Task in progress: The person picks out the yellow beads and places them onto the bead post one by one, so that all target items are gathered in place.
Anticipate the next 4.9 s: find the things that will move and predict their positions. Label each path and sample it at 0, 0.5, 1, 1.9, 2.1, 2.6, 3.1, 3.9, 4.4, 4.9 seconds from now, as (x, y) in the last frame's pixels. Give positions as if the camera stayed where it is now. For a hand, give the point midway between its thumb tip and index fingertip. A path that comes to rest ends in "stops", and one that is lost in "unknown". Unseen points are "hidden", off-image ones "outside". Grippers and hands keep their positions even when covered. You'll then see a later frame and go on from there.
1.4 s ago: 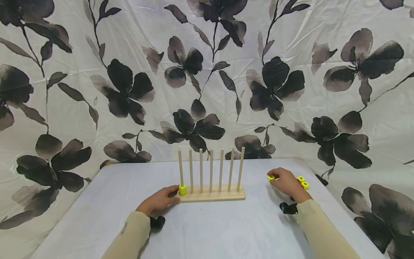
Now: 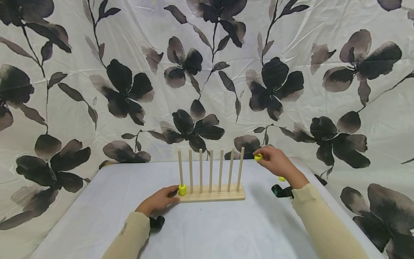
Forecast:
yellow bead: (258, 158) (251, 151) (248, 145) (229, 141) (224, 142) (213, 142) (202, 144) (192, 145) (186, 146) (181, 147)
right hand: (249, 158) (243, 151) (239, 145) (222, 142) (217, 142) (206, 142) (196, 144) (186, 146) (181, 147) (175, 148)

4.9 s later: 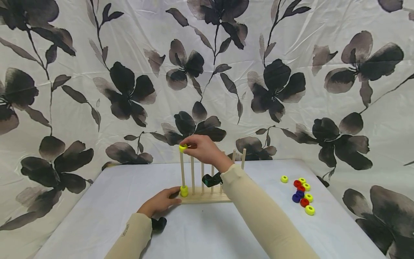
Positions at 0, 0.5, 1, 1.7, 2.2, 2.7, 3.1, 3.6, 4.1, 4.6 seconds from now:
yellow bead: (182, 148) (180, 151) (180, 151) (184, 184) stops
right hand: (177, 149) (174, 150) (175, 150) (175, 151) (180, 149) (193, 142) (206, 139) (222, 138) (238, 142) (248, 149)

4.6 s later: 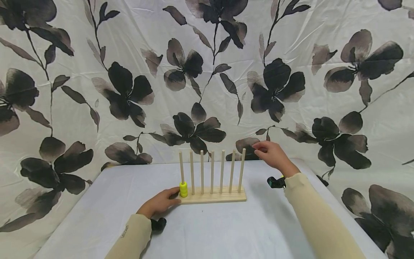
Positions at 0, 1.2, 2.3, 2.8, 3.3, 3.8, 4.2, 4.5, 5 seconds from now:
yellow bead: (284, 178) (284, 178) (284, 178) (284, 178) (284, 178) (284, 179) (282, 179) (279, 178) (274, 178)
right hand: (248, 149) (264, 164) (270, 174) (272, 176) (274, 178) (275, 180) (272, 178) (269, 177) (263, 177)

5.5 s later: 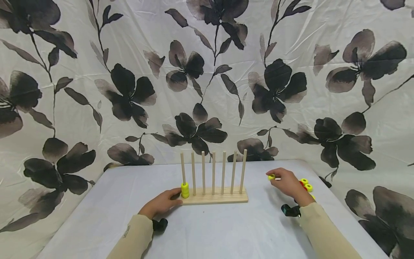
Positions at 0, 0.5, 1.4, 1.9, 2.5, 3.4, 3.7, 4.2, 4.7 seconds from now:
yellow bead: (272, 177) (266, 176) (256, 174) (250, 170) (242, 166) (226, 159) (222, 158) (215, 154) (208, 151)
right hand: (262, 176) (257, 175) (247, 174) (241, 171) (234, 167) (219, 160) (214, 157) (208, 154) (201, 152)

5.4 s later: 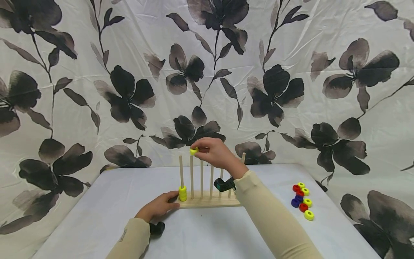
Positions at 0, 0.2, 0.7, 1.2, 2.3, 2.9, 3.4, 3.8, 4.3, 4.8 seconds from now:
yellow bead: (194, 151) (191, 151) (185, 153) (183, 151) (180, 155) (182, 185) stops
right hand: (188, 152) (184, 152) (179, 153) (177, 151) (175, 154) (176, 154) (180, 154) (189, 152) (202, 151) (217, 151)

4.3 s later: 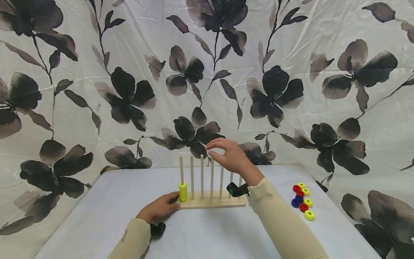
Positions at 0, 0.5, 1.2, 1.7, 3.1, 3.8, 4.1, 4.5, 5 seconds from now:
right hand: (202, 151) (217, 151) (237, 156) (249, 162) (275, 182) (289, 193) (294, 197) (299, 200) (299, 202)

